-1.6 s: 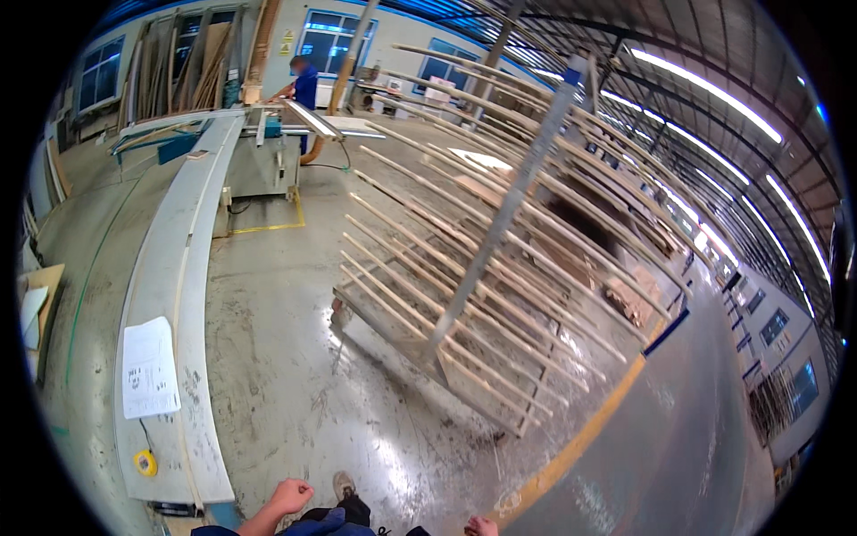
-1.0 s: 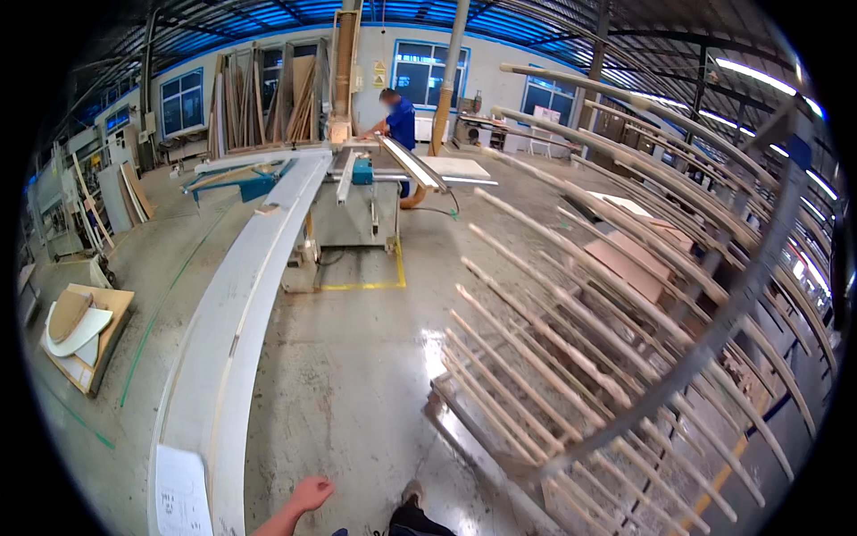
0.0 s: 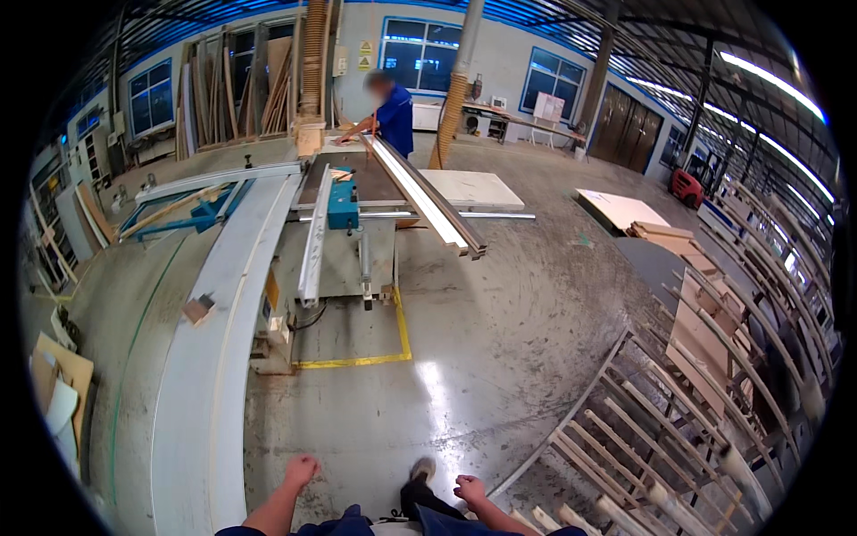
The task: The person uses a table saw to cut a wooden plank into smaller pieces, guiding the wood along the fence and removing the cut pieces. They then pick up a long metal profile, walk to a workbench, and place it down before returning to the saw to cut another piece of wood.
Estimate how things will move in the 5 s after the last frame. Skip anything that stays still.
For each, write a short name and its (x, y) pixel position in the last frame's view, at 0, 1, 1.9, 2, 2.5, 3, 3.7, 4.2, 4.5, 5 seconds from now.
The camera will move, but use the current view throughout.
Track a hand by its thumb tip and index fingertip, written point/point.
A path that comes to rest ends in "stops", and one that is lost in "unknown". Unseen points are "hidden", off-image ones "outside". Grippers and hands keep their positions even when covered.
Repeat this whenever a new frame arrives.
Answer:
left hand: (315, 461)/(320, 466) (402, 324)/(405, 329) (442, 267)/(442, 276) (436, 279)/(435, 286) (447, 288)/(449, 294) (481, 248)/(462, 243) (472, 252)/(460, 252) (475, 254)/(463, 254) (473, 259)/(461, 256) (470, 268)/(458, 262)
right hand: (454, 478)/(454, 477) (493, 321)/(492, 323) (506, 310)/(506, 312) (502, 305)/(504, 307) (517, 294)/(517, 299) (512, 288)/(511, 291) (511, 287)/(512, 291) (514, 293)/(516, 292) (507, 293)/(508, 295) (509, 297)/(510, 299)

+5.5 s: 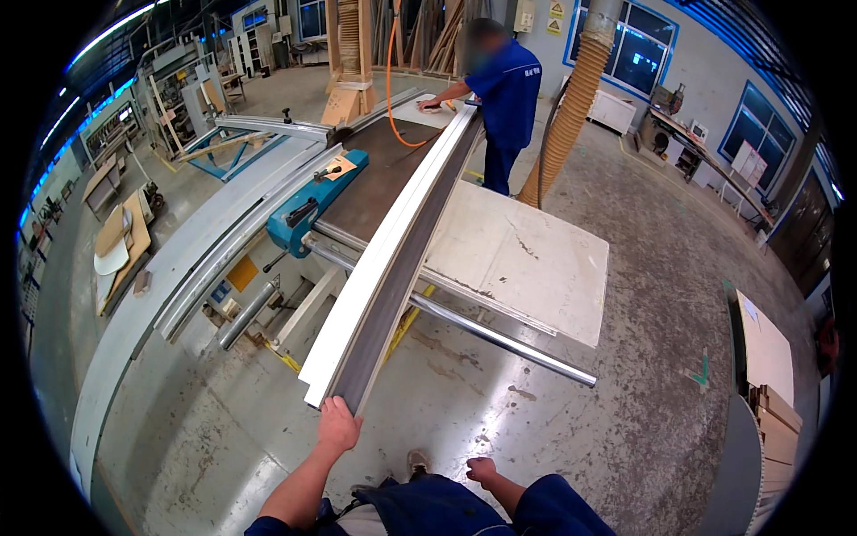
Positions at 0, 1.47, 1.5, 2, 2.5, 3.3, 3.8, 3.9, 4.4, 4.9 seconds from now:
long dark grey plywood strip: (422, 225) (407, 253) (402, 257) (376, 293) (296, 322) (159, 419) (93, 394) (103, 386) hidden hidden
long dark grey plywood strip: (428, 230) (415, 257) (410, 261) (386, 298) (305, 333) (165, 429) (93, 403) (105, 395) hidden hidden
left hand: (363, 420)/(342, 405) (328, 492)/(304, 475) (324, 500)/(302, 483) outside (212, 495)/(189, 462) (117, 481)/(106, 472) unknown
right hand: (465, 471)/(468, 468) (419, 353)/(414, 355) (417, 335)/(410, 340) (369, 297)/(363, 301) (256, 375)/(247, 376) (259, 282)/(224, 286) (107, 395)/(93, 386) (100, 396)/(86, 386) (56, 405)/(52, 398) unknown

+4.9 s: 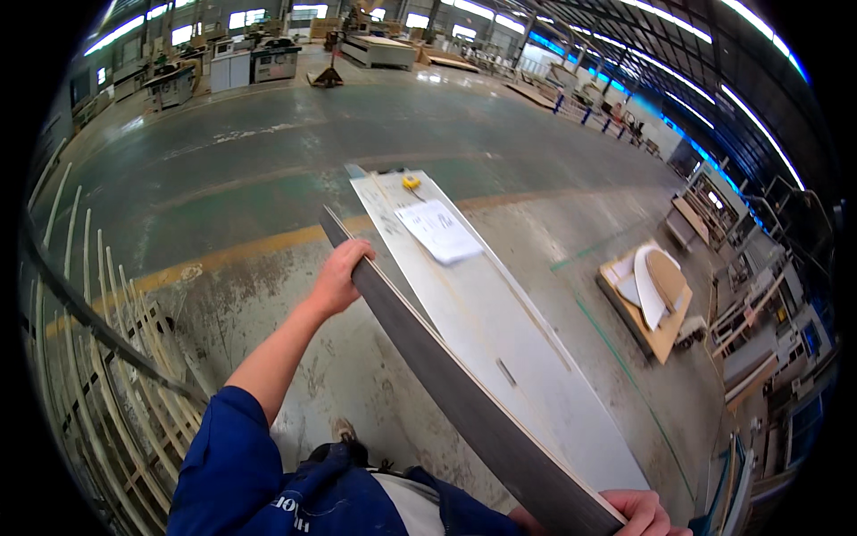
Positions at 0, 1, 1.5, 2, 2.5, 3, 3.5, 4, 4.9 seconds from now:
long dark grey plywood strip: (469, 409) (342, 113) (356, 86) (412, 54) (463, 98) (524, 134) (579, 196) (630, 270) (682, 381)
long dark grey plywood strip: (481, 398) (362, 150) (375, 119) (423, 91) (464, 133) (524, 162) (572, 225) (617, 296) (662, 397)
left hand: (370, 274)/(371, 257) (293, 154)/(292, 142) (303, 128)/(309, 121) (388, 54)/(403, 48) (435, 81)/(444, 84) (488, 126)/(495, 135) (539, 176)/(541, 182) (594, 237)/(595, 243) (671, 337)/(672, 339)
right hand: (672, 528)/(692, 485) (398, 61)/(406, 55) (364, 47)/(371, 45) (388, 65)/(393, 64) (419, 106)/(429, 110) (461, 178)/(458, 185) (541, 217)/(539, 222) (511, 275)/(505, 273) (642, 417)/(636, 416)

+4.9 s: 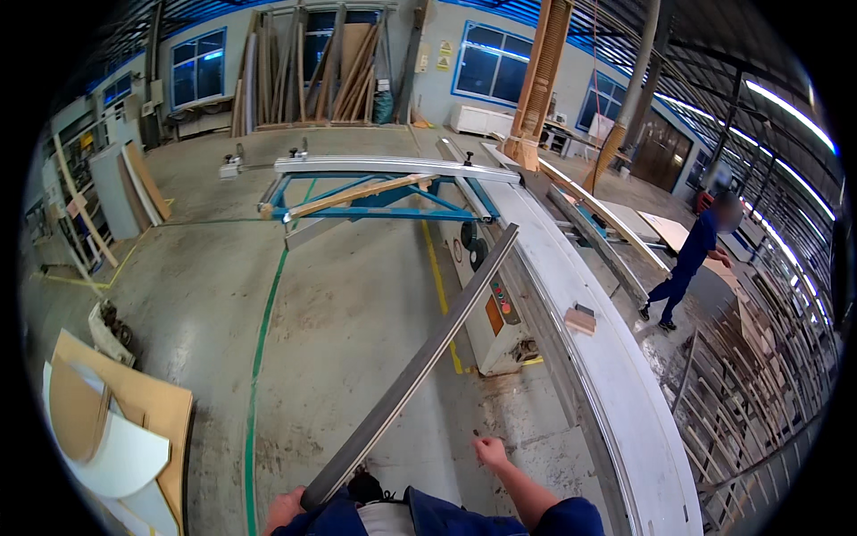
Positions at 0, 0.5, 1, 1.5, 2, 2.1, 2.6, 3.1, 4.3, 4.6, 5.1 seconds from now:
long dark grey plywood strip: (375, 422) (398, 228) (400, 175) (384, 166) (419, 196) (423, 193) (453, 183) (455, 172) (432, 151) stops
long dark grey plywood strip: (383, 427) (382, 287) (378, 230) (370, 210) (412, 227) (414, 223) (438, 214) (447, 219) (418, 219) (425, 212) (435, 201)
saw sliding table with aluminium fence and blue frame: (516, 214) (516, 214) (516, 214) (516, 214) (516, 214) (514, 241) (504, 230) (507, 264) (499, 192) stops
left hand: (325, 505)/(306, 492) (328, 302)/(320, 291) (345, 219)/(343, 213) (336, 195)/(335, 191) (319, 206)/(320, 200) (327, 201)/(329, 196) (377, 195)/(378, 189) (384, 186)/(391, 181) (396, 180)/(393, 176) (423, 195)/(426, 189) (417, 185)/(426, 172)
right hand: (474, 441)/(474, 447) (453, 443)/(454, 447) (474, 278)/(470, 280) (482, 314)/(477, 321) (540, 312)/(533, 330) (549, 325)/(541, 340) (547, 323)/(532, 336) (542, 378)/(549, 391) (474, 213)/(484, 204) (469, 205)/(479, 195) (467, 192)/(475, 185)

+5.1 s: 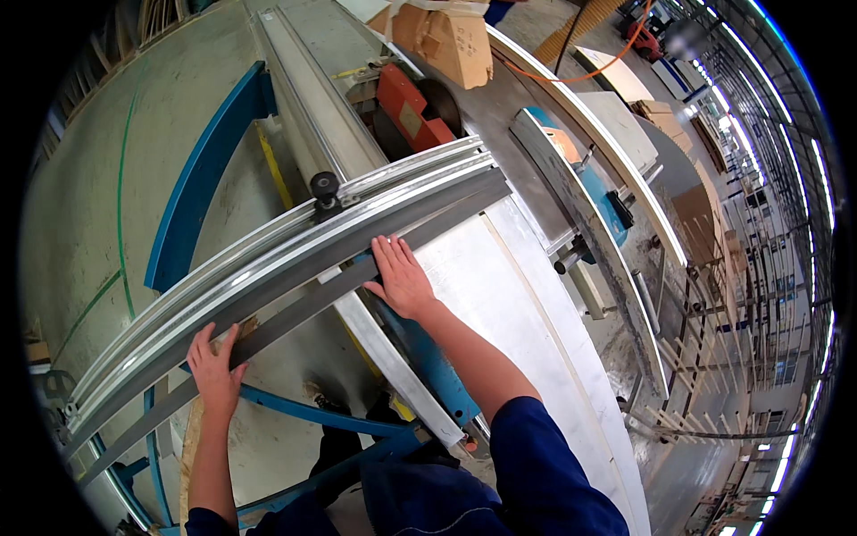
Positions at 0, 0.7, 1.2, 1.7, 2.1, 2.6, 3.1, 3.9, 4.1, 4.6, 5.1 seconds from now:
long dark grey plywood strip: (281, 284) (328, 261) (236, 323) (229, 322) (262, 299) (336, 250) (324, 266) (263, 308) (252, 318) (242, 323) (247, 365)
long dark grey plywood strip: (295, 315) (320, 291) (246, 340) (243, 336) (273, 320) (327, 283) (323, 302) (278, 331) (266, 339) (256, 339) (262, 380)
left hand: (242, 369)/(233, 325) (218, 328)/(229, 315) (224, 347)/(234, 341) (223, 341)/(235, 337) (240, 332)/(257, 336) (227, 327)/(231, 324) (241, 326)/(247, 325) (249, 319)/(257, 316) (250, 319)/(257, 317) (242, 321)/(251, 316) (269, 357)/(275, 351)
right hand: (366, 283)/(378, 238) (418, 246)/(420, 215) (431, 243)/(429, 201) (431, 241)/(430, 200) (427, 243)/(424, 204) (429, 243)/(428, 218) (433, 242)/(432, 220) (442, 240)/(432, 218) (444, 238)/(435, 219) (448, 233)/(438, 213) (477, 276)/(470, 250)

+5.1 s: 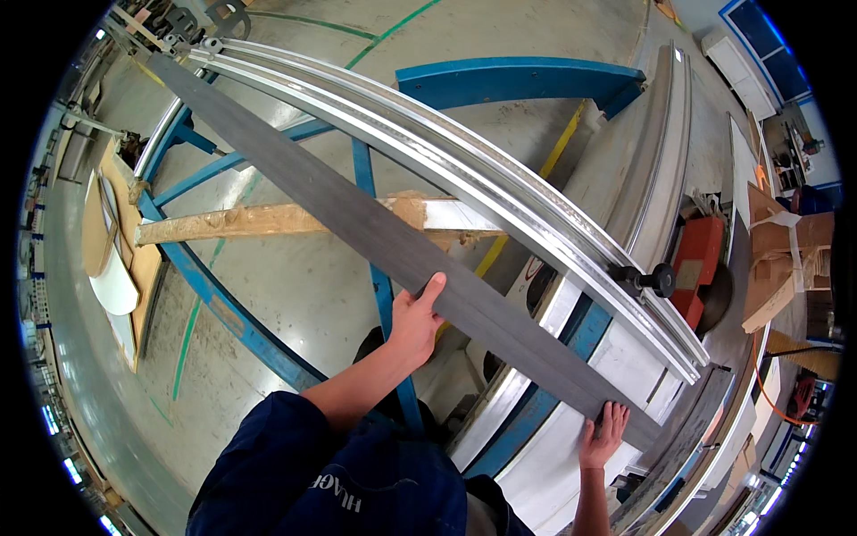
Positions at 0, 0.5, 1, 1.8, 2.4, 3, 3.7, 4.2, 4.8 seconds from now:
long dark grey plywood strip: (402, 243) (402, 258) (416, 216) (439, 201) (369, 158) (366, 159) (570, 293) (602, 310) (593, 302)
long dark grey plywood strip: (388, 261) (390, 276) (404, 236) (425, 221) (357, 180) (352, 177) (559, 310) (590, 326) (581, 318)
left hand: (440, 276)/(442, 274) (398, 255)/(401, 255) (441, 234)/(442, 233) (460, 226)/(456, 229) (286, 127)/(288, 137) (288, 122)/(289, 134) (387, 171)/(368, 142) (490, 265)/(543, 257) (481, 243)/(523, 238)
right hand: (590, 421)/(610, 403) (563, 420)/(606, 388) (596, 386)/(635, 351) (612, 371)/(634, 349) (614, 369)/(640, 349) (613, 371)/(639, 352) (600, 361)/(634, 342) (616, 373)/(645, 356) (608, 367)/(637, 351)

